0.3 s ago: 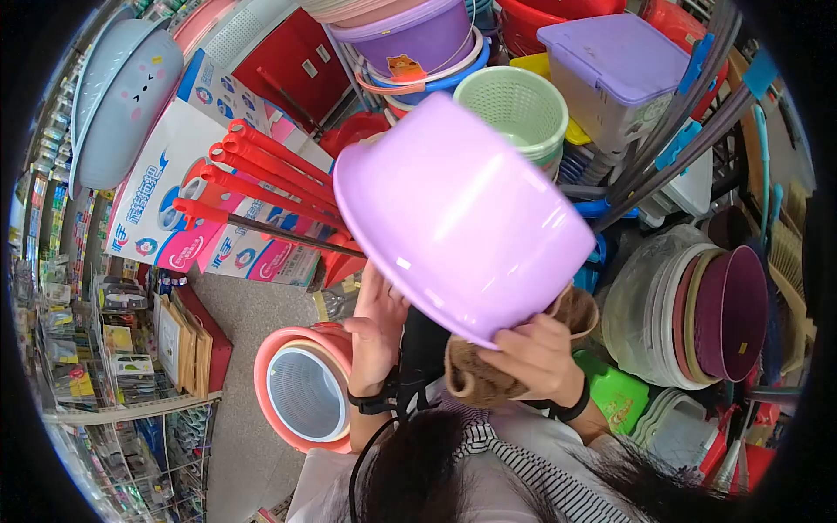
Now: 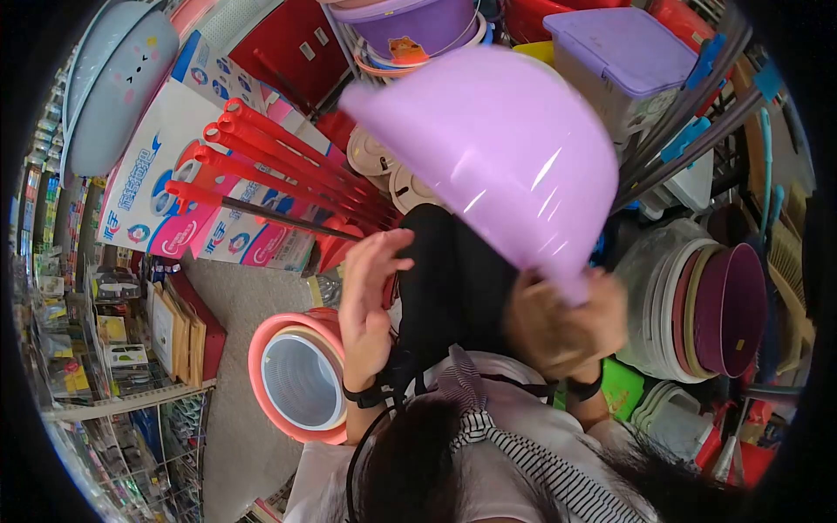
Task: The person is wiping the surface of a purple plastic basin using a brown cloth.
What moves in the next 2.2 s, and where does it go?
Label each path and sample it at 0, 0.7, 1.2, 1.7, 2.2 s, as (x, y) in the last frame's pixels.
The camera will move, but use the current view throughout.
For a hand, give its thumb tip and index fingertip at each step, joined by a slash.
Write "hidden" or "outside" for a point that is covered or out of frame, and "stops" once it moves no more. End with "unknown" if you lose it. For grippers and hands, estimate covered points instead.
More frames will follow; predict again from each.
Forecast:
purple plastic basin: (490, 163) (448, 225) (477, 242) (479, 265) (475, 257)
brown cloth: (547, 327) (577, 264) (458, 283) (498, 313) (507, 335)
left hand: (383, 311)/(383, 234) (360, 262)/(351, 252) (379, 288)/(371, 282) (388, 300)/(382, 304) (376, 292)/(370, 292)
right hand: (539, 308)/(552, 289) (589, 255)/(596, 216) (427, 279)/(423, 258) (462, 320)/(457, 311) (495, 366)/(480, 356)

